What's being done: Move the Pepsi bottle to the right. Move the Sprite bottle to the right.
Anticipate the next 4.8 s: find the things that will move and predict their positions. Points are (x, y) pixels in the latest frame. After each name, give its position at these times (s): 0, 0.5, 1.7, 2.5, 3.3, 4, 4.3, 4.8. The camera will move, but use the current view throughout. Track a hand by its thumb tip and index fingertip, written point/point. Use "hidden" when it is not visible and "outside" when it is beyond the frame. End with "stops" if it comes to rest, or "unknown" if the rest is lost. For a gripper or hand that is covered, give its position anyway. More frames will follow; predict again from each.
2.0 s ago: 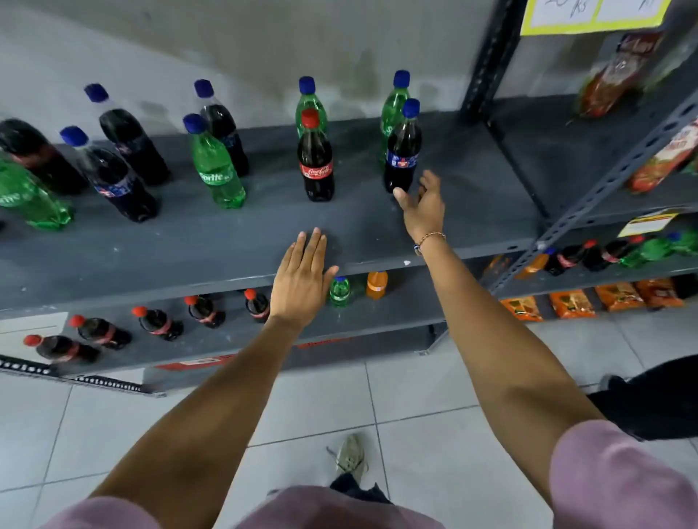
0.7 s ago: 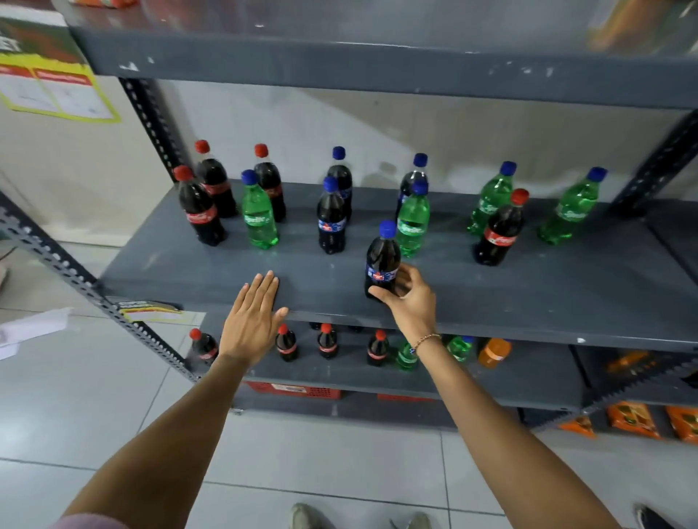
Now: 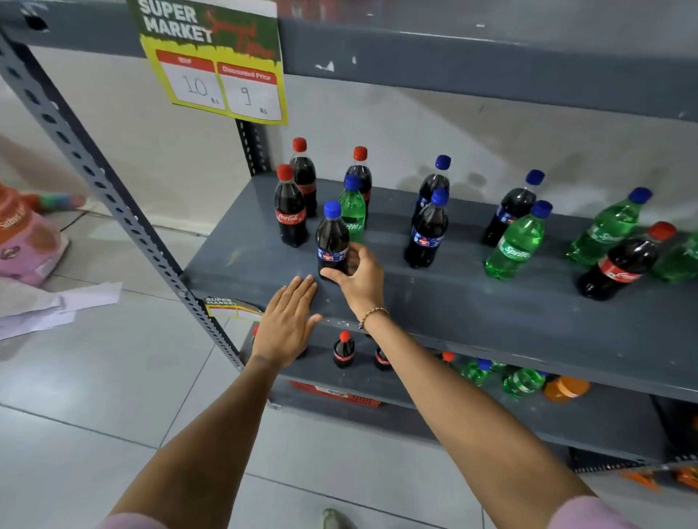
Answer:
Pepsi bottle with blue cap: (333, 242) (328, 243) (328, 243) (328, 243) (328, 243) (328, 243) (328, 243) (395, 265)
green Sprite bottle: (352, 213) (352, 213) (481, 283) outside outside stops
left hand: (320, 310)/(309, 287) (319, 310)/(310, 287) (405, 334)/(393, 307) (561, 357)/(523, 331) (497, 346)/(468, 320) (331, 310)/(306, 286) (327, 309)/(306, 286) (339, 316)/(329, 293)
right hand: (322, 272)/(344, 249) (358, 242)/(374, 235) (481, 310)/(496, 291) outside (672, 347)/(660, 334) (388, 293)/(383, 284) (328, 278)/(351, 250) (389, 298)/(397, 267)

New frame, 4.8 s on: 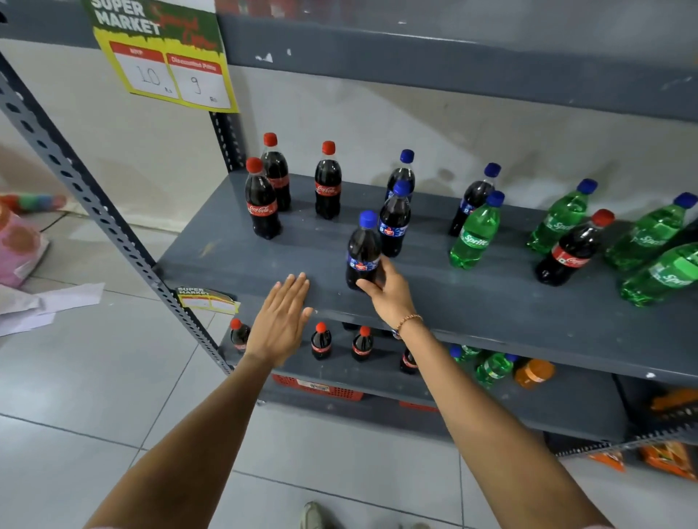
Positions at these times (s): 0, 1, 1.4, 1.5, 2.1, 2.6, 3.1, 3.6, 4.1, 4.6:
Pepsi bottle with blue cap: (363, 254) (450, 250) (450, 250) (450, 250) (450, 250) (451, 248) (476, 237) stops
green Sprite bottle: (476, 233) (481, 232) (498, 262) (510, 272) (561, 288) (559, 287) (559, 287) (559, 287) (546, 278) (541, 267)
left hand: (310, 303)/(301, 282) (381, 314)/(362, 294) (359, 314)/(347, 292) (356, 314)/(346, 291) (356, 313)/(346, 288) (358, 311)/(345, 287) (357, 310)/(345, 288) (401, 326)/(389, 302) (457, 331)/(436, 308) (457, 330)/(437, 305)
right hand: (359, 285)/(366, 256) (466, 249)/(491, 231) (483, 276)/(508, 258) (495, 288)/(522, 270) (535, 302)/(577, 290) (433, 269)/(460, 258) (461, 259)/(488, 247) (548, 321)/(571, 328) (528, 302)/(547, 288) (562, 275)/(601, 256)

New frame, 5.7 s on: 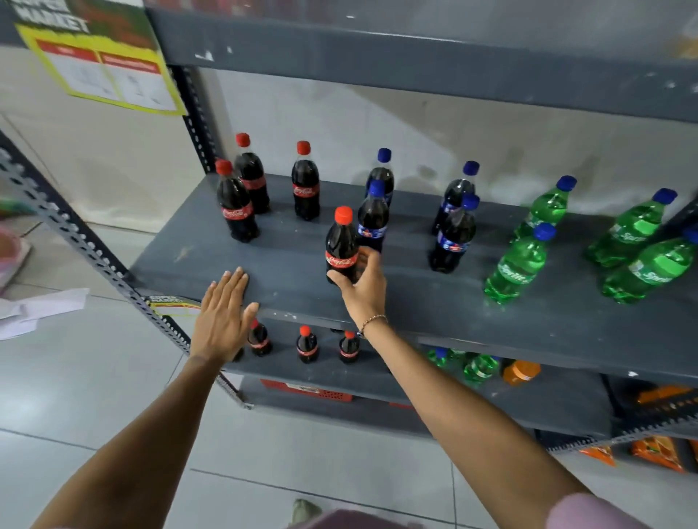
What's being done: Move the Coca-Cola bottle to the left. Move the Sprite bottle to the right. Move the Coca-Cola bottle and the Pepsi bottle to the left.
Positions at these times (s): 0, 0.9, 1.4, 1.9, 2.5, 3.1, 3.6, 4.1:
green Sprite bottle: (517, 267) (517, 267) (517, 267) (524, 262) (543, 247) stops
Coca-Cola bottle with red cap: (341, 250) (289, 214) stops
left hand: (254, 297)/(240, 279) (246, 299)/(238, 279) (370, 325)/(359, 300) (426, 330)/(405, 306) (424, 326)/(404, 304) (250, 254)/(217, 243) (249, 231)/(228, 217) (251, 232)/(229, 216)
right hand: (323, 272)/(345, 253) (313, 271)/(323, 268) (496, 297)/(518, 292) (514, 285)/(532, 264) (544, 287)/(560, 273) (331, 282)/(333, 267) (280, 236)/(299, 213) (282, 235)/(301, 213)

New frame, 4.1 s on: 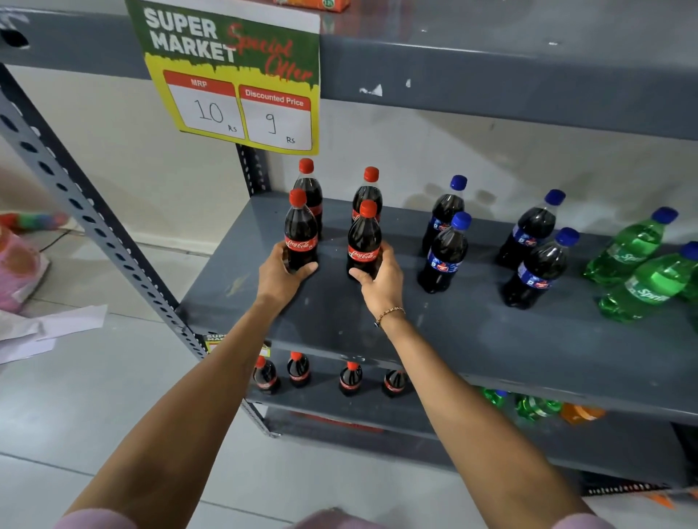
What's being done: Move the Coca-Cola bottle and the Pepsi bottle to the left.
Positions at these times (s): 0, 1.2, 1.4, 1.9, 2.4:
left hand: (316, 265)/(290, 246) (372, 284)/(339, 263) (424, 309)/(406, 293) (447, 290)/(424, 266) (550, 316)/(507, 285)
right hand: (352, 269)/(372, 244) (433, 292)/(455, 267) (489, 321)/(512, 310) (512, 304)/(536, 293) (615, 324)/(653, 325)

